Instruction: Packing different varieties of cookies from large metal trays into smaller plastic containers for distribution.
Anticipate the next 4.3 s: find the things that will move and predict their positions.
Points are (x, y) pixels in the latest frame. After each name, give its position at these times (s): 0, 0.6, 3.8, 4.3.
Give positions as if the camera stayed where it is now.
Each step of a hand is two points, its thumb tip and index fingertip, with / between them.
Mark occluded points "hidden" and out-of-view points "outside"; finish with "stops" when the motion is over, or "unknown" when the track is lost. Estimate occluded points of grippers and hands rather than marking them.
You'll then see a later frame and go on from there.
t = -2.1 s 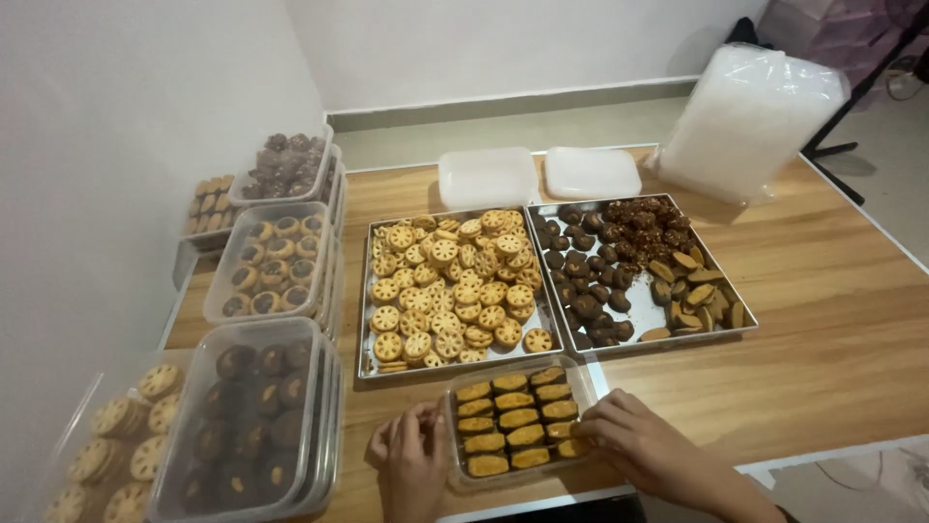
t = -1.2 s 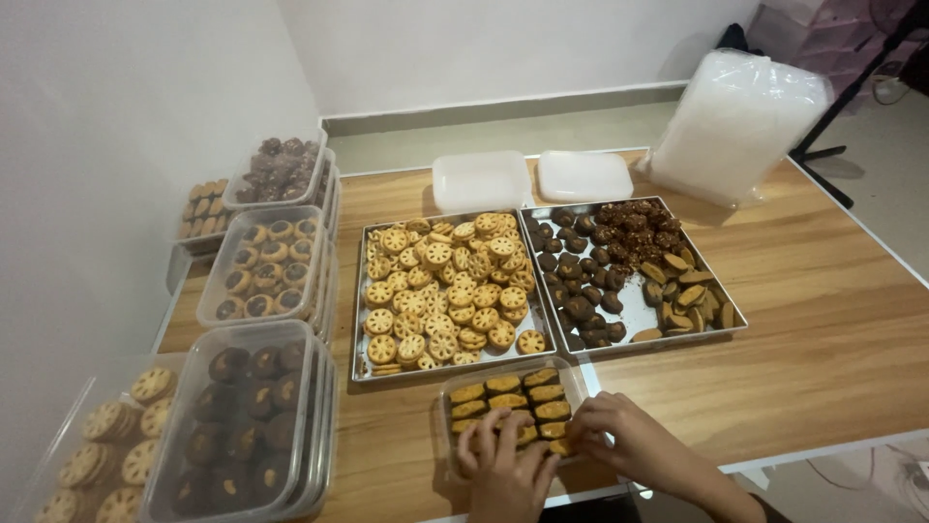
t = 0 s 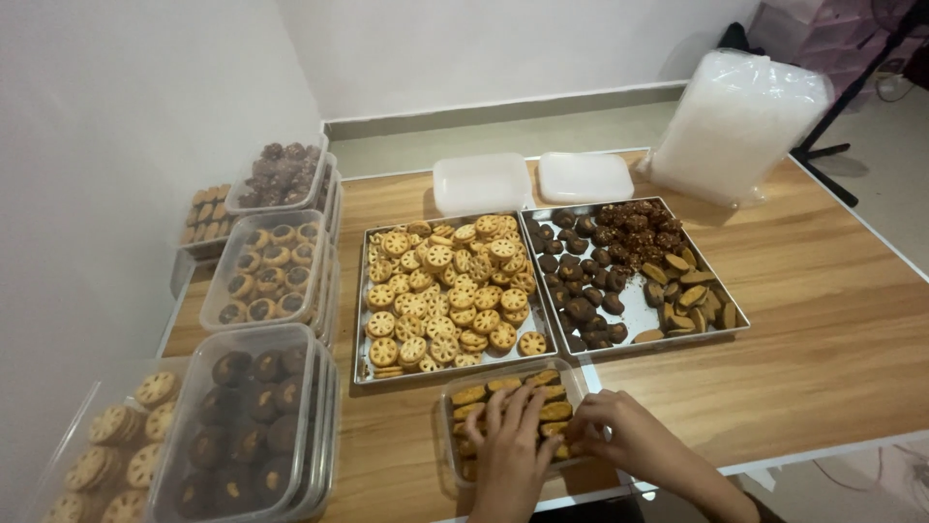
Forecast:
clear plastic lid: (585, 174) (585, 174) hidden (525, 416)
left hand: (563, 437)/(548, 390) (564, 443)/(555, 395) (460, 427)/(456, 395) (456, 427)/(442, 409)

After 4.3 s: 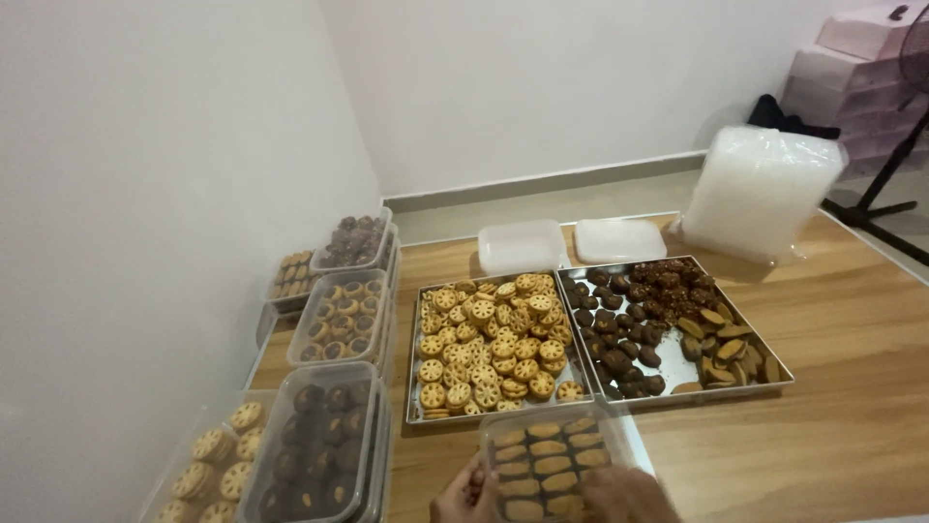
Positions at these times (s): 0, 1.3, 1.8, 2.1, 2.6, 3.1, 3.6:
left hand: (494, 473)/(481, 456) (491, 466)/(472, 447) (535, 460)/(509, 420) (528, 466)/(511, 421) (538, 468)/(515, 416) (540, 471)/(514, 416) (546, 470)/(501, 415)
right hand: (570, 505)/(581, 473) (618, 463)/(614, 437) (565, 455)/(569, 411) (564, 461)/(570, 415) (561, 468)/(574, 412) stops

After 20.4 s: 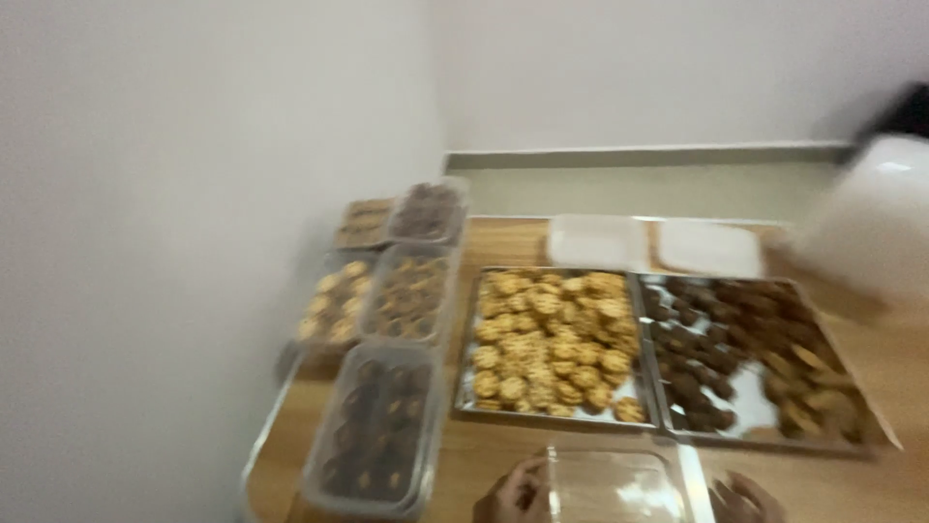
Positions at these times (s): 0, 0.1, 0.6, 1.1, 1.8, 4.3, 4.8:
nut-coated chocolate cookie: hidden hidden hidden hidden hidden (805, 289) (612, 462)
right hand: (729, 500)/(726, 479) (737, 497)/(726, 475) (733, 491)/(721, 480) (725, 494)/(718, 481) (710, 495)/(716, 481) (816, 285)/(802, 287) (602, 468)/(611, 479)

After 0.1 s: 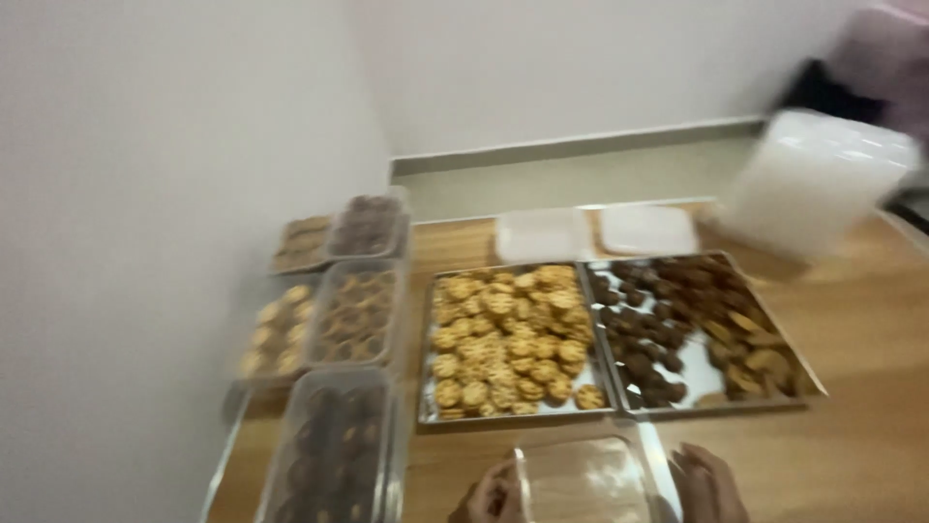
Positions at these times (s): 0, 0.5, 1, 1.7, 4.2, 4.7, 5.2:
nut-coated chocolate cookie: hidden hidden hidden hidden (733, 267) (574, 456) (556, 464)
right hand: (694, 472)/(682, 452) (688, 468)/(678, 457) (681, 471)/(675, 459) (670, 474)/(674, 459) (743, 262)/(731, 265) (565, 464)/(575, 474) (559, 472)/(557, 463)

